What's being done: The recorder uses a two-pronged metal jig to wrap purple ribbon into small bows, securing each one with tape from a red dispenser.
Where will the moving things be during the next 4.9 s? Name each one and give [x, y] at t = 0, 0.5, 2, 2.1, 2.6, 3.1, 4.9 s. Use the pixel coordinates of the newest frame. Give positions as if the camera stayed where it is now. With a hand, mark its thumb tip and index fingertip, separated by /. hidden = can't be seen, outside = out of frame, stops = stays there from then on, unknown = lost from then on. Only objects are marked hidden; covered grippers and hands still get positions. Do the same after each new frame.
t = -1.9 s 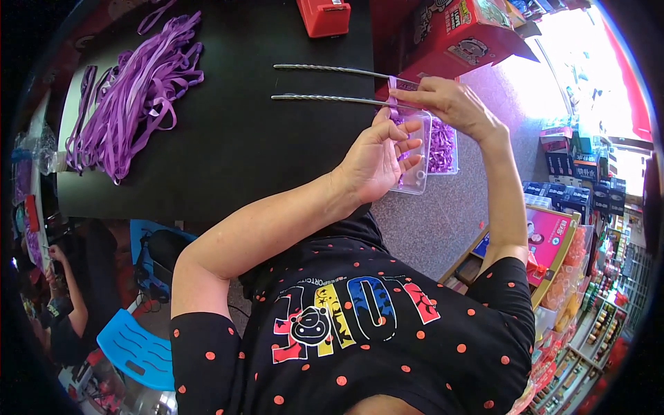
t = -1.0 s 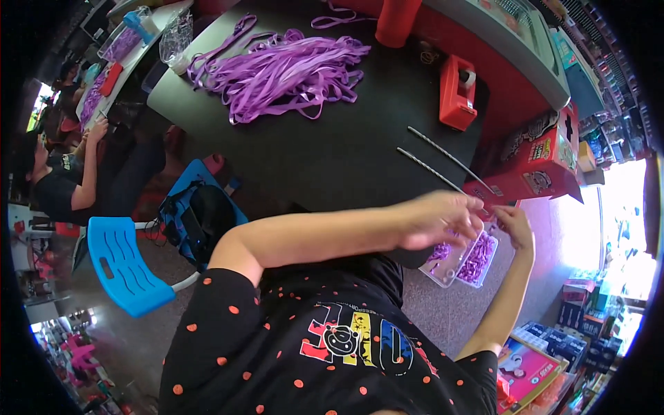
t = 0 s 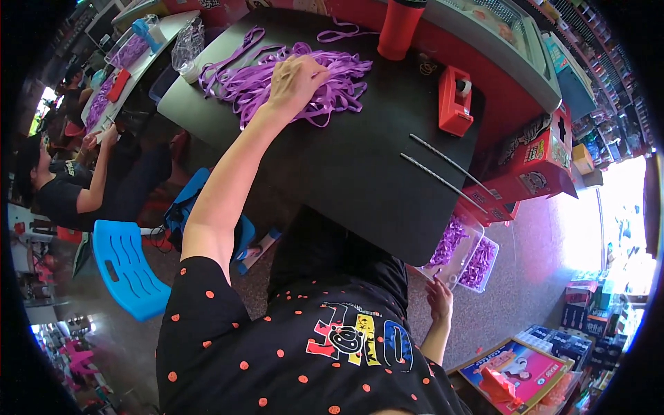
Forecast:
purple ribbon: [320, 78] [349, 169] [215, 178] [213, 222] [380, 260] [494, 249] [464, 195]
left hand: [327, 76]/[321, 70] [355, 207]/[357, 200] [139, 228]/[146, 221] [169, 272]/[173, 258] [375, 227]/[380, 226] [493, 240]/[489, 249] [474, 182]/[473, 177]
right hand: [438, 282]/[434, 277] [429, 267]/[415, 261] [369, 103]/[378, 93] [358, 106]/[366, 88] [413, 219]/[381, 212] [502, 255]/[498, 250] [473, 191]/[473, 181]

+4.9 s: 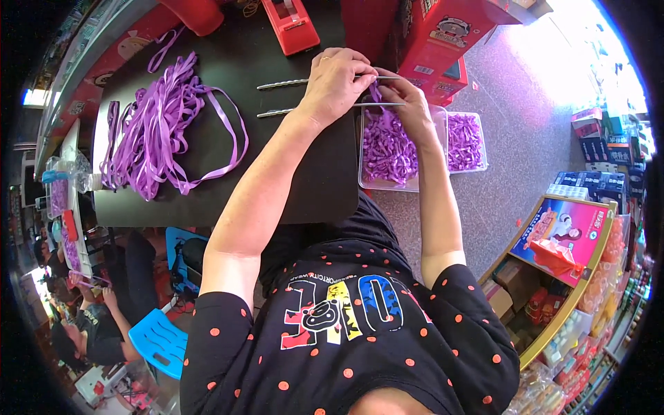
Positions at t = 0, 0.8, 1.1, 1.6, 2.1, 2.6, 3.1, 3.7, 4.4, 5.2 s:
purple ribbon: [376, 96] [379, 99] [385, 111] [380, 116] [389, 102] [373, 115] [371, 118] [371, 132] [376, 160] [384, 41]
right hand: [384, 86]/[379, 74] [382, 107]/[382, 99] [390, 132]/[391, 128] [369, 142]/[368, 140] [377, 121]/[376, 115] [373, 139]/[374, 135] [366, 148]/[365, 142] [371, 192]/[368, 186] [379, 244]/[377, 227] outside

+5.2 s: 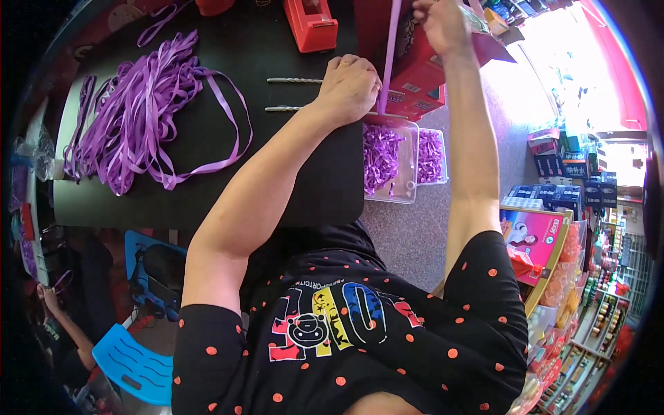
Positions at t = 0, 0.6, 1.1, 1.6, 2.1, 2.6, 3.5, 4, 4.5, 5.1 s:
purple ribbon: [390, 57] [376, 107] [371, 133] [379, 138] [389, 101] [378, 84] [378, 100] [379, 104] [377, 105] [382, 103]
left hand: [374, 87]/[373, 85] [362, 90]/[375, 86] [361, 84]/[373, 80] [363, 84]/[373, 81] [364, 86]/[375, 81] [361, 84]/[372, 73] [397, 116]/[405, 122] [368, 96]/[395, 107] [364, 100]/[390, 106] [373, 97]/[391, 102]
right hand: outside [373, 67]/[356, 66] [398, 182]/[387, 165] [426, 196]/[405, 169] [475, 99]/[448, 60] [421, 50]/[406, 35] [403, 124]/[389, 116] [413, 109]/[396, 103] [408, 33]/[396, 28] [326, 5]/[331, 11]

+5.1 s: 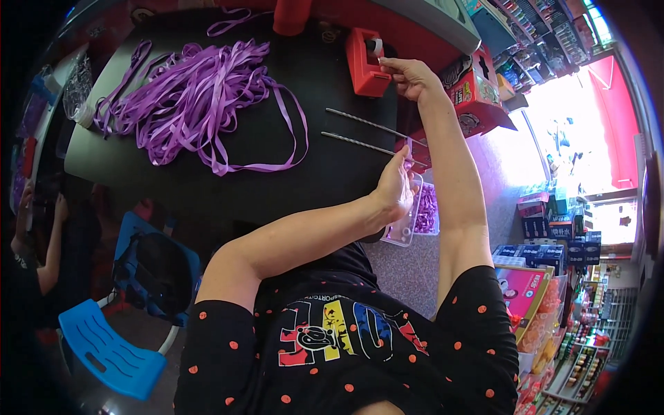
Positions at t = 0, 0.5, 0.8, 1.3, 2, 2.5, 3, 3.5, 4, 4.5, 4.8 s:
piece of clear tape: [379, 60] [385, 70] [379, 71] [380, 75] [414, 156] [414, 171] [416, 174] [427, 150] [404, 145] stops
left hand: [404, 144]/[414, 151] [403, 144]/[412, 149] [402, 146]/[418, 149] [402, 145]/[418, 148] [417, 159]/[415, 158] [415, 167]/[413, 160] [414, 171]/[411, 160] [416, 171]/[409, 157] [419, 175]/[408, 156] stops
right hand: [381, 58]/[383, 64] [390, 72]/[389, 76] [384, 80]/[383, 83] [382, 80]/[382, 87] [423, 155]/[419, 154] [418, 174]/[414, 173] [427, 177]/[420, 174] [431, 158]/[427, 157] [406, 146]/[409, 148] [408, 147]/[412, 147] [410, 155]/[399, 153]

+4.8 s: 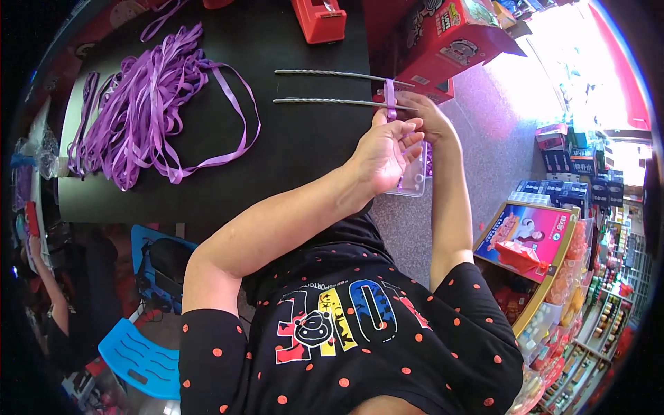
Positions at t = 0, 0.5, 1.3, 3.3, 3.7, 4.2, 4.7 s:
left hand: [411, 125]/[403, 109] [409, 127]/[400, 109] [410, 136]/[399, 104] [403, 132]/[398, 106] [401, 128]/[403, 107] [397, 109]/[413, 112] [361, 174]/[374, 145]
right hand: [399, 98]/[386, 98] [391, 98]/[372, 91] [401, 89]/[395, 95] [392, 95]/[384, 90] [424, 94]/[410, 81] [386, 84]/[388, 90] [428, 124]/[421, 125]

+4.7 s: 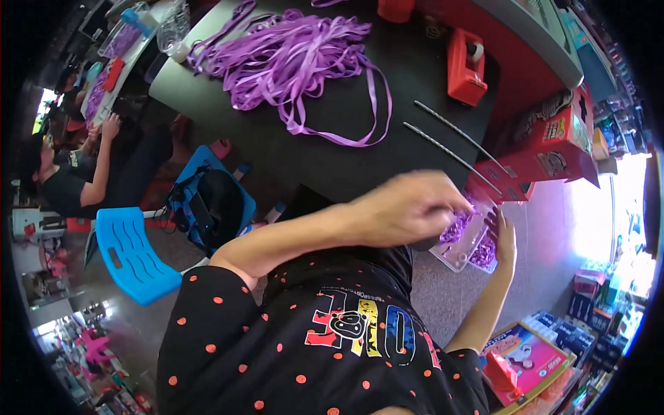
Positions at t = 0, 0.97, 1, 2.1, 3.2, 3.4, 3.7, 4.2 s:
purple ribbon: hidden [328, 111] [315, 155] [515, 238] [478, 167] [485, 165] [477, 169] [474, 176]
left hand: [444, 214]/[464, 198] [294, 201]/[294, 180] [288, 199]/[287, 179] [523, 233]/[516, 237] [496, 147]/[501, 142] [491, 157]/[494, 150] [487, 157]/[487, 151] [486, 157]/[487, 150]
right hand: [498, 211]/[491, 210] [355, 130]/[356, 122] [347, 171]/[345, 162] [512, 247]/[509, 237] [476, 164]/[467, 157] [478, 166]/[466, 159] [484, 172]/[476, 166] [474, 165]/[472, 154]

